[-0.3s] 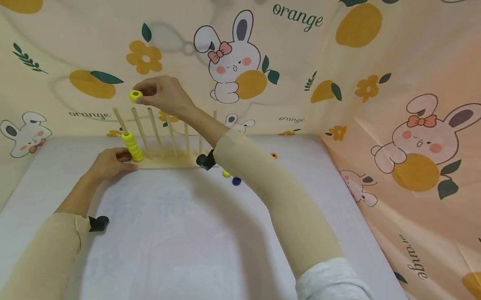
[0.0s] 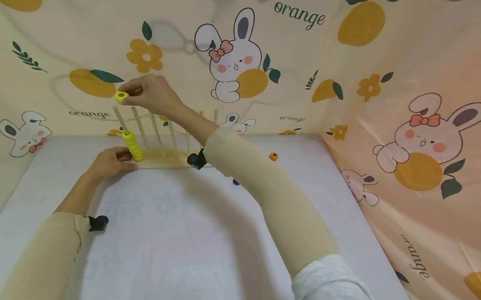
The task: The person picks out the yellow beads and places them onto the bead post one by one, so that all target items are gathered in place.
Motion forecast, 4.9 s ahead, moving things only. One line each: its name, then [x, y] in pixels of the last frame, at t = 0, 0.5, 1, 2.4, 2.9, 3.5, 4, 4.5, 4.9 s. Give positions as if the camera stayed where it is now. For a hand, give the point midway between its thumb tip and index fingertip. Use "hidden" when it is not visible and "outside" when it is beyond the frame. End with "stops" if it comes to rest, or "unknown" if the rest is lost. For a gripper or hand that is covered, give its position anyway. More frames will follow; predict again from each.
yellow bead: [121, 97] [112, 104] [125, 131] stops
right hand: [126, 97] [116, 105] [124, 100] [196, 110] [214, 133] [231, 154] [232, 167] [231, 172] [229, 170]

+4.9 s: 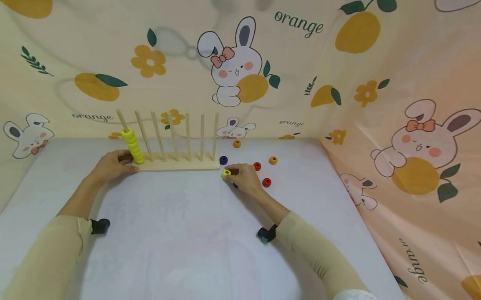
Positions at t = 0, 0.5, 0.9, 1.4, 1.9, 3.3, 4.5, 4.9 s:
yellow bead: [226, 173] [225, 165] [222, 153] [209, 135] [194, 121] [136, 102] [125, 127] [125, 127]
right hand: [229, 173] [228, 165] [225, 153] [211, 135] [197, 123] [139, 102] [124, 106] [133, 99]

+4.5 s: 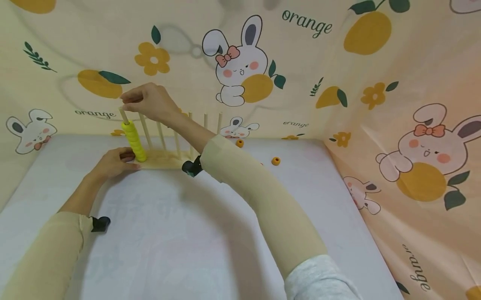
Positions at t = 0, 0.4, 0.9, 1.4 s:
right hand: [126, 104] [136, 97] [169, 100] [206, 109]

